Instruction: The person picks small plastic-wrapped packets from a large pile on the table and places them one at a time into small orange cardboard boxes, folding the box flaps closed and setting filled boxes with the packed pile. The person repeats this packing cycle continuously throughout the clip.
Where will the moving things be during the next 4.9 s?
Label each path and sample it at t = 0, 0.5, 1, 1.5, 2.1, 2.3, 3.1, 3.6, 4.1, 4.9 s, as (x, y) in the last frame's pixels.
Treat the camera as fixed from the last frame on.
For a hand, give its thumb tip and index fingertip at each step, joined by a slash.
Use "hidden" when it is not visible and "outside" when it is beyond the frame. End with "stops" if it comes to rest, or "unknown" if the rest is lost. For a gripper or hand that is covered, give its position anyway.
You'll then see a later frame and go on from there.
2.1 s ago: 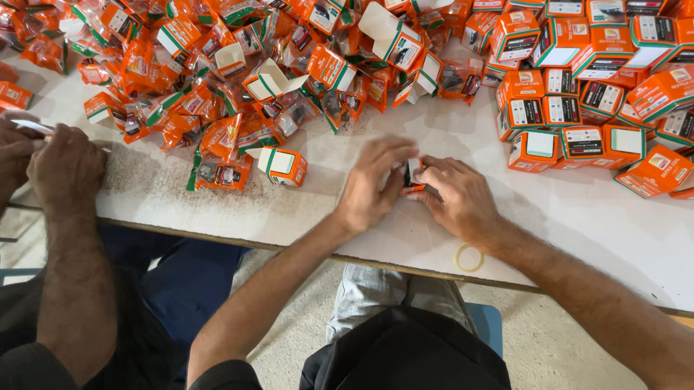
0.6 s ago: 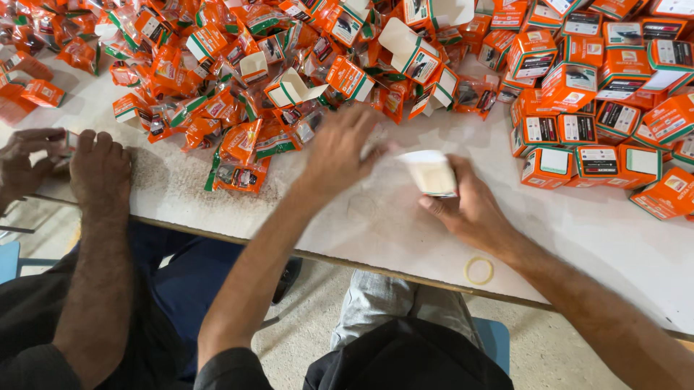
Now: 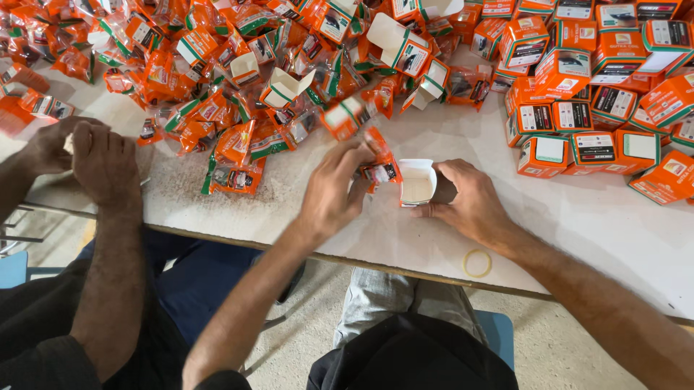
orange cardboard box: (416, 183) (419, 178) (409, 179) (410, 184) (412, 187) (414, 188) (493, 138) stops
orange cardboard box: (345, 117) (345, 117) (345, 117) (345, 117) (345, 117) (345, 117) (371, 146) (422, 167) (419, 171) (409, 176)
orange plastic packet: (380, 160) (420, 180) (415, 181) (415, 178) hidden hidden hidden hidden hidden hidden
orange plastic packet: (381, 95) (381, 95) (381, 95) (381, 95) (381, 95) (381, 95) (381, 95) (395, 94) (357, 147) (408, 174)
left hand: (363, 182)/(369, 157) (418, 203)/(419, 171) (407, 178)/(399, 162) (401, 173)/(406, 172) (403, 207)/(414, 184) (412, 205)/(418, 187) (377, 174)/(373, 148) (389, 93)/(398, 68) (358, 159)/(367, 122) (421, 185)/(419, 171)
right hand: (414, 213)/(428, 168) (416, 211)/(426, 171) (409, 214)/(430, 164) (413, 212)/(416, 182) (415, 206)/(438, 173) (415, 207)/(433, 175) (421, 186)/(418, 148) (413, 187)/(431, 145) (420, 195)/(428, 150) (413, 202)/(420, 156)

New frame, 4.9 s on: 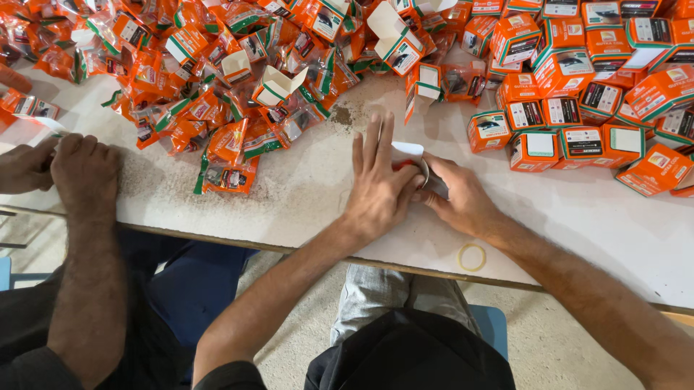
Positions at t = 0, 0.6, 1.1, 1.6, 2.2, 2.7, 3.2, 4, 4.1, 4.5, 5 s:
orange cardboard box: (410, 170) (403, 173) (406, 177) (410, 181) (412, 186) (469, 122) hidden hidden hidden hidden hidden
orange cardboard box: (423, 87) (423, 87) (423, 87) (423, 87) (423, 87) (423, 87) (457, 135) (416, 178) (422, 177) (413, 174) (405, 175)
orange cardboard box: (398, 46) (398, 46) (398, 46) (398, 46) (398, 46) (398, 46) (424, 68) (400, 84) stops
orange plastic packet: (463, 82) (463, 82) (463, 82) (463, 82) (463, 82) (463, 82) (463, 82) (393, 117) (410, 184) (415, 178) (410, 175)
left hand: (419, 181)/(417, 167) (401, 166)/(393, 170) (401, 172)/(403, 163) (408, 199)/(412, 175) (395, 204)/(403, 195) (404, 150)/(395, 120) (429, 89)/(442, 75) (379, 146)/(381, 117) (390, 190)/(399, 181) (413, 192)/(409, 171) (400, 170)/(395, 162)
right hand: (411, 198)/(417, 152) (412, 198)/(420, 160) (415, 200)/(417, 176) (415, 202)/(430, 168) (419, 199)/(416, 177) (468, 140)/(493, 104) (446, 168)/(466, 125) (417, 208)/(427, 168) (417, 202)/(423, 164) (410, 206)/(419, 165) (410, 204)/(429, 156)

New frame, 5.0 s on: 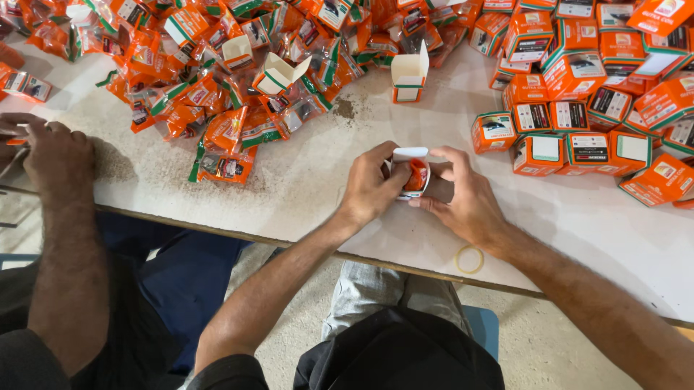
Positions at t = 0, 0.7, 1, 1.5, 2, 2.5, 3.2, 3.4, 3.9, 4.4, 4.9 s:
orange cardboard box: (410, 174) (409, 179) (415, 184) (408, 182) (409, 180) (453, 92) stops
orange cardboard box: (409, 78) (409, 78) (409, 78) (409, 78) (409, 78) (423, 90) (412, 158) (419, 167) (408, 165) (408, 163) (403, 166)
orange plastic packet: hidden hidden hidden hidden hidden hidden (366, 135) (404, 158) (413, 167) (411, 167) hidden
left hand: (404, 168)/(398, 160) (409, 172)/(405, 170) (400, 187)/(417, 165) (407, 201)/(411, 185) (395, 202)/(407, 182) (424, 120)/(425, 102) (355, 148)/(356, 131) (389, 175)/(385, 161) (411, 175)/(409, 161) (404, 153)/(401, 148) (401, 160)/(404, 156)
right hand: (412, 204)/(434, 155) (416, 201)/(423, 165) (415, 204)/(424, 176) (414, 204)/(423, 180) (431, 197)/(430, 191) (422, 173)/(463, 112) (413, 183)/(425, 147) (416, 186)/(422, 153) (410, 193)/(420, 154) (410, 193)/(426, 150) (411, 191)/(411, 169)

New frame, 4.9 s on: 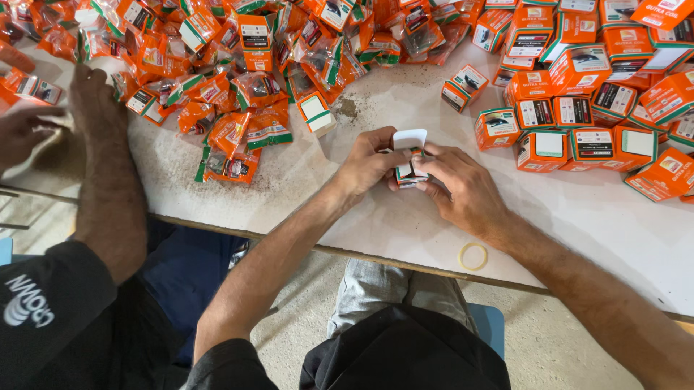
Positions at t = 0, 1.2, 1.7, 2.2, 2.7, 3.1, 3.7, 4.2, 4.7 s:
orange cardboard box: (410, 163) (417, 170) (402, 175) (406, 173) (488, 91) stops
orange cardboard box: (316, 113) (316, 113) (316, 113) (316, 113) (343, 127) (402, 167) (409, 171) (404, 175) (398, 172)
orange plastic packet: (268, 126) (268, 126) (268, 126) (268, 126) (268, 126) (267, 123) (376, 152) (398, 169) (397, 175)
left hand: (408, 156)/(411, 152) (409, 185)/(411, 169) (400, 188)/(402, 178) (395, 198)/(403, 188) (330, 143)/(330, 128) (293, 143)/(290, 114) (377, 182)/(371, 162) (389, 197)/(406, 166) (402, 177)/(397, 157)
right hand: (418, 187)/(418, 165) (418, 190)/(420, 166) (415, 194)/(417, 170) (424, 196)/(415, 185) (433, 159)/(456, 109) (410, 193)/(417, 144) (411, 197)/(423, 160) (403, 200)/(413, 167) (402, 202)/(416, 154)

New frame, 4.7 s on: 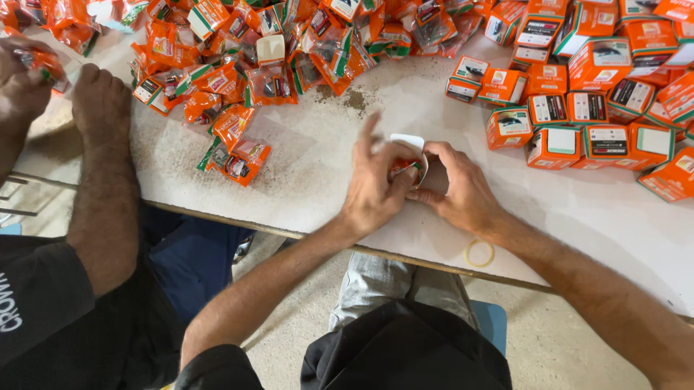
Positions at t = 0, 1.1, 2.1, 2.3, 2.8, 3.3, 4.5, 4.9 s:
orange cardboard box: (407, 166) (413, 172) (414, 170) (499, 64) (540, 44) stops
orange cardboard box: hidden hidden hidden hidden (396, 25) (425, 144) (417, 148) (413, 149)
orange plastic packet: (340, 58) (340, 58) (340, 58) (340, 58) (344, 61) (347, 64) (418, 152) (414, 153)
left hand: (410, 171)/(406, 151) (405, 168)/(407, 151) (399, 195)/(414, 172) (390, 123)/(386, 96) (393, 56)/(383, 34) (322, 67)/(349, 29) (421, 163)/(412, 142) (414, 149)/(402, 127)
right hand: (409, 197)/(425, 148) (417, 191)/(421, 160) (432, 190)/(422, 176) (474, 124)/(486, 95) (433, 158)/(455, 109) (420, 169)/(430, 131) (415, 179)/(418, 140) (414, 184)/(420, 144)

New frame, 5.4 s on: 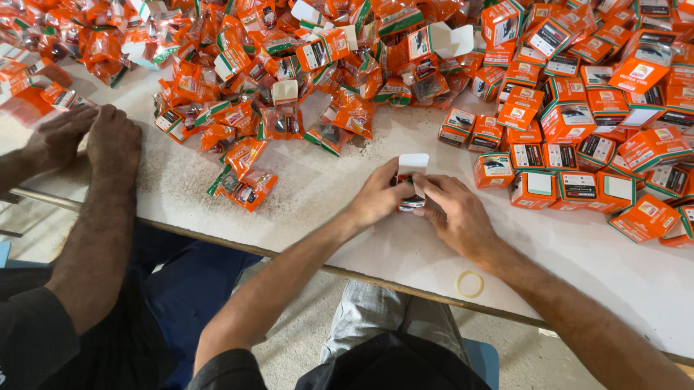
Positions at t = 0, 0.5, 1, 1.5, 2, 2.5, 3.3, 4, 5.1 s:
orange cardboard box: (411, 187) (412, 190) (411, 189) (416, 196) (602, 67) hidden hidden hidden hidden
orange cardboard box: (432, 41) (432, 41) (432, 41) (432, 41) (432, 41) (435, 47) (409, 164) (426, 186) (432, 190)
orange plastic packet: (352, 114) (352, 114) (352, 114) (352, 114) (352, 114) (352, 114) (358, 136) (375, 154) (427, 185)
orange plastic packet: (326, 135) (326, 135) (326, 135) (326, 135) (326, 135) (326, 135) (339, 163) (366, 182) (366, 182)
left hand: (407, 185)/(416, 171) (410, 184)/(413, 175) (410, 207)/(415, 187) (403, 216)/(414, 203) (414, 168)/(418, 145) (447, 68)/(425, 29) (386, 161)/(385, 133) (378, 165)/(378, 143) (420, 218)/(436, 195)
right hand: (417, 213)/(415, 177) (418, 214)/(421, 192) (417, 212)/(431, 177) (418, 214)/(416, 169) (454, 161)/(481, 113) (430, 178)/(463, 130) (399, 209)/(433, 147) (418, 204)/(430, 171) (426, 206)/(434, 174)

